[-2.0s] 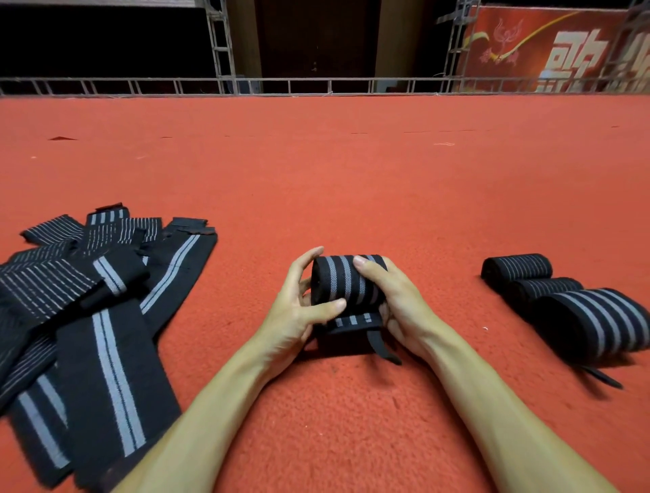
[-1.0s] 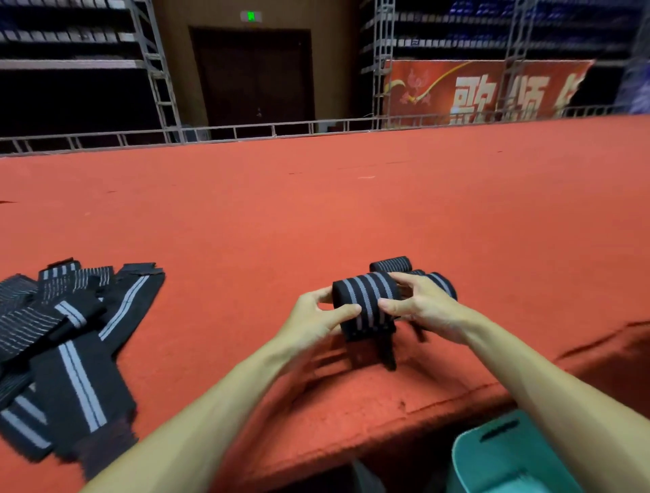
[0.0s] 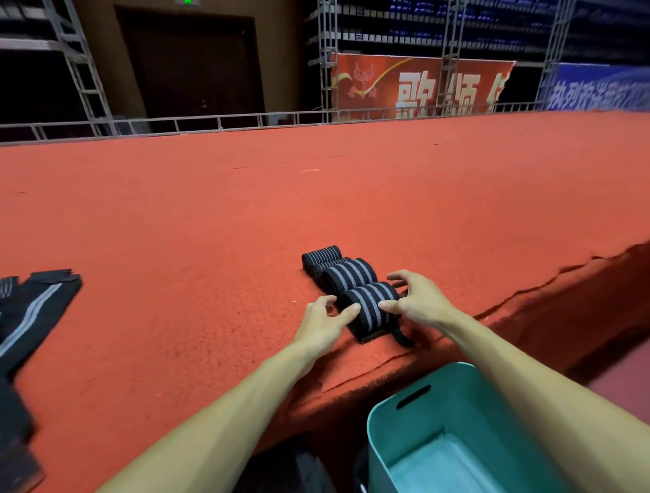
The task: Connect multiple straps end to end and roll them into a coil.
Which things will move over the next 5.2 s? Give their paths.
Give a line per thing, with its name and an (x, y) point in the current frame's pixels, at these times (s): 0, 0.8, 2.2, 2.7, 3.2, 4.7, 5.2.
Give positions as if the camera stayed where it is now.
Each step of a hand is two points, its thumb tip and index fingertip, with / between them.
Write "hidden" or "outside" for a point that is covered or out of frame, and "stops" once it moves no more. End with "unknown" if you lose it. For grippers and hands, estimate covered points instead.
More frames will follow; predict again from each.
black strap with double grey stripe: (12, 422) (12, 422) (71, 315) (100, 335) (126, 329) (203, 351) (208, 353)
left hand: (363, 305)/(339, 296) outside (50, 315)/(59, 324) (85, 315)/(95, 315) (92, 349)/(127, 298) (192, 347)/(190, 321) (184, 345)/(192, 337)
right hand: (380, 306)/(384, 277) (60, 373)/(63, 358) (135, 268)/(98, 226) (162, 201)/(182, 235) (194, 189)/(194, 200) (210, 262)/(211, 256) (229, 273)/(237, 266)

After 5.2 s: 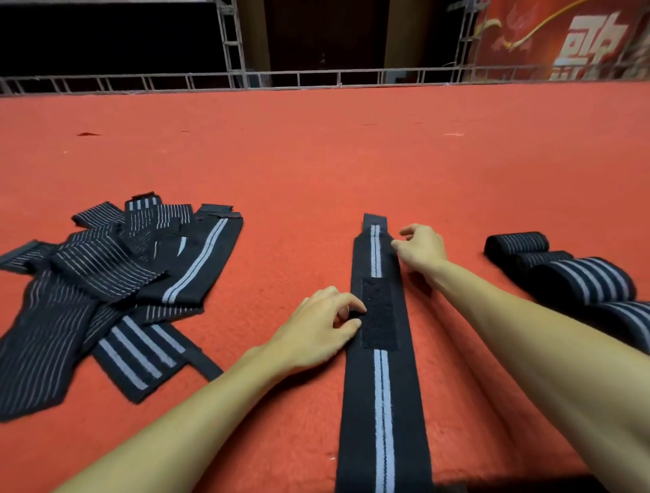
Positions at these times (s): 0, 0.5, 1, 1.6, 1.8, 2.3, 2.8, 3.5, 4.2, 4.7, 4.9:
black strap with double grey stripe: (379, 330) (395, 352) (420, 347) (421, 340) stops
black strap with double grey stripe: (198, 259) (198, 259) (198, 259) (198, 259) (193, 258) (248, 256) (286, 327) (302, 330) (284, 315) (285, 296) (301, 290)
left hand: (362, 316)/(369, 309) (379, 397)/(390, 371) (382, 374)/(394, 365) (159, 308)/(162, 297) (160, 305)/(161, 290) (169, 305)/(181, 293) (262, 295)/(257, 291) (243, 293)/(252, 296) (271, 258)/(263, 266) (284, 235)/(305, 217) (311, 224)/(333, 213)
right hand: (396, 242)/(400, 234) (410, 334)/(418, 327) (441, 325)/(436, 319) (231, 277)/(244, 287) (193, 275)/(227, 288) (273, 255)/(283, 253) (310, 335)/(314, 322) (278, 259)/(271, 242) (279, 207)/(278, 210) (377, 147)/(400, 154) (428, 108)/(396, 166)

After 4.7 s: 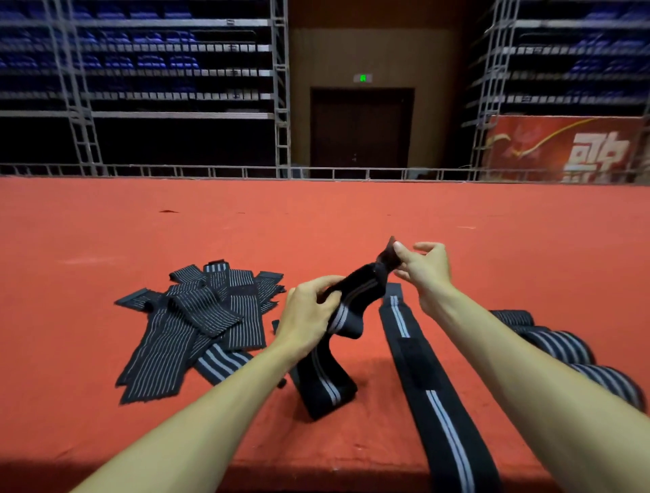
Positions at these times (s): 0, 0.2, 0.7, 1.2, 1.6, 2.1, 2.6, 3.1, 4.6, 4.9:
black strap with double grey stripe: (427, 381) (427, 381) (427, 381) (427, 381) (427, 381) (427, 381) (427, 381) (427, 381) (374, 361) (378, 372)
black strap with double grey stripe: (333, 330) (345, 325) (364, 355) (370, 319) (379, 326) (372, 323) (376, 384) (359, 384) (347, 416) (347, 416)
left hand: (337, 290)/(350, 281) (354, 285)/(367, 279) (367, 327)/(386, 319) (352, 315)/(360, 270) (363, 320)/(367, 316) (375, 247)/(391, 244) (362, 336)/(362, 337) (347, 331)/(347, 319) (355, 314)/(356, 310) (339, 315)/(341, 312)
right hand: (394, 243)/(408, 248) (421, 227)/(405, 255) (423, 271)/(424, 313) (404, 263)/(408, 239) (403, 218)/(404, 210) (400, 204)/(403, 173) (380, 265)/(378, 256) (367, 293)/(364, 285) (370, 291)/(376, 292) (360, 303)/(363, 307)

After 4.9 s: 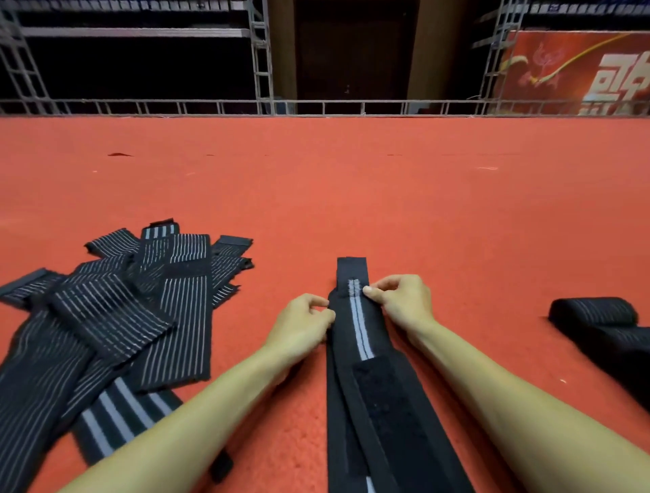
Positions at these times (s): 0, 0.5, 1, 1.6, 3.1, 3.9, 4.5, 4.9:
black strap with double grey stripe: (391, 401) (370, 383) (377, 395) outside (362, 429) (359, 432) (368, 415) (363, 400)
black strap with double grey stripe: (340, 432) (327, 406) (337, 426) outside hidden hidden hidden hidden
left hand: (330, 312)/(332, 303) (333, 288)/(341, 295) (335, 283)/(336, 286) (352, 240)/(351, 259) (339, 311)/(357, 292) (354, 353)/(345, 299) (369, 328)/(355, 308) (347, 324)/(342, 305)
right hand: (362, 287)/(366, 293) (366, 284)/(369, 289) (364, 286)/(364, 286) (396, 236)/(397, 240) (366, 318)/(361, 297) (376, 294)/(374, 308) (358, 340)/(357, 315) (349, 353)/(355, 294)

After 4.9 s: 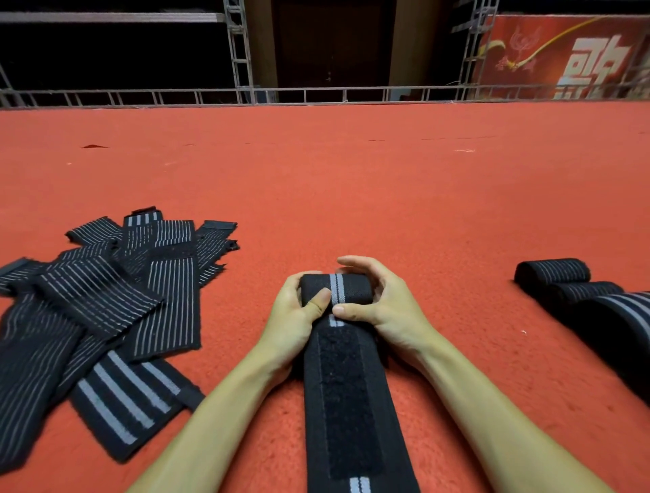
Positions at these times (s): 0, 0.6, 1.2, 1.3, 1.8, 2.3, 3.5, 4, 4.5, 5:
black strap with double grey stripe: (345, 356) (348, 345) (344, 326) (343, 322) (350, 320) (341, 315) (338, 301) (342, 302) (355, 302) (348, 289)
left hand: (330, 290)/(325, 274) (355, 292)/(340, 260) (346, 289)/(324, 269) (334, 296)/(326, 266) (354, 285)/(333, 261) (341, 300)/(322, 263) (347, 298)/(322, 258) (335, 272)/(322, 263) (352, 298)/(333, 278) (338, 308)/(332, 272)
right hand: (332, 315)/(336, 262) (341, 273)/(342, 278) (356, 261)/(346, 259) (361, 257)/(347, 265) (352, 272)/(352, 259) (362, 254)/(346, 249) (360, 254)/(346, 244) (345, 274)/(344, 257) (359, 258)/(357, 266) (347, 294)/(358, 253)

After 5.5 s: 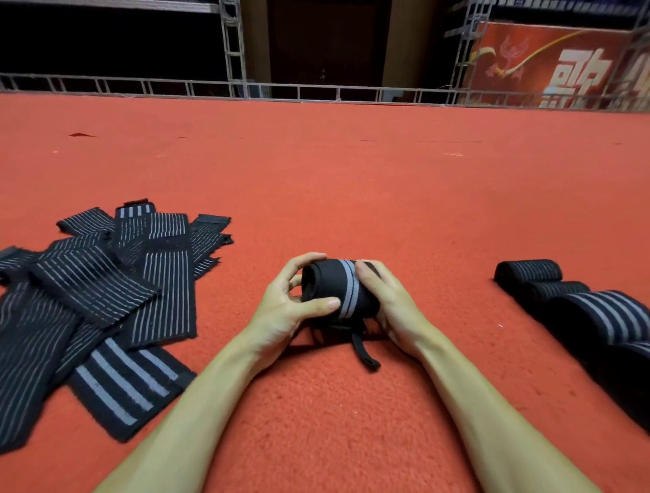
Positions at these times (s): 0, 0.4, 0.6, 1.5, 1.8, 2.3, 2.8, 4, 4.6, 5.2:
black strap with double grey stripe: (340, 291) (374, 294) (455, 292) (480, 288) (488, 285) stops
black pinstriped strap: (168, 281) (168, 281) (168, 281) (168, 281) (168, 281) (168, 281) (156, 281) (342, 339) (256, 321) (280, 312)
left hand: (339, 308)/(329, 259) (356, 298)/(355, 261) (454, 298)/(431, 261) (462, 283)/(445, 264) (347, 305)/(355, 289) (105, 355)/(134, 342) (121, 343)/(133, 333) (267, 388)/(272, 390) (172, 339)/(174, 341) (175, 336)/(191, 308)
right hand: (352, 265)/(343, 268) (376, 301)/(375, 267) (454, 307)/(454, 262) (494, 288)/(486, 257) (414, 302)/(400, 276) (195, 329)/(201, 322) (174, 306)/(197, 305) (424, 335)/(419, 316) (235, 292)/(228, 283) (247, 278)/(263, 276)

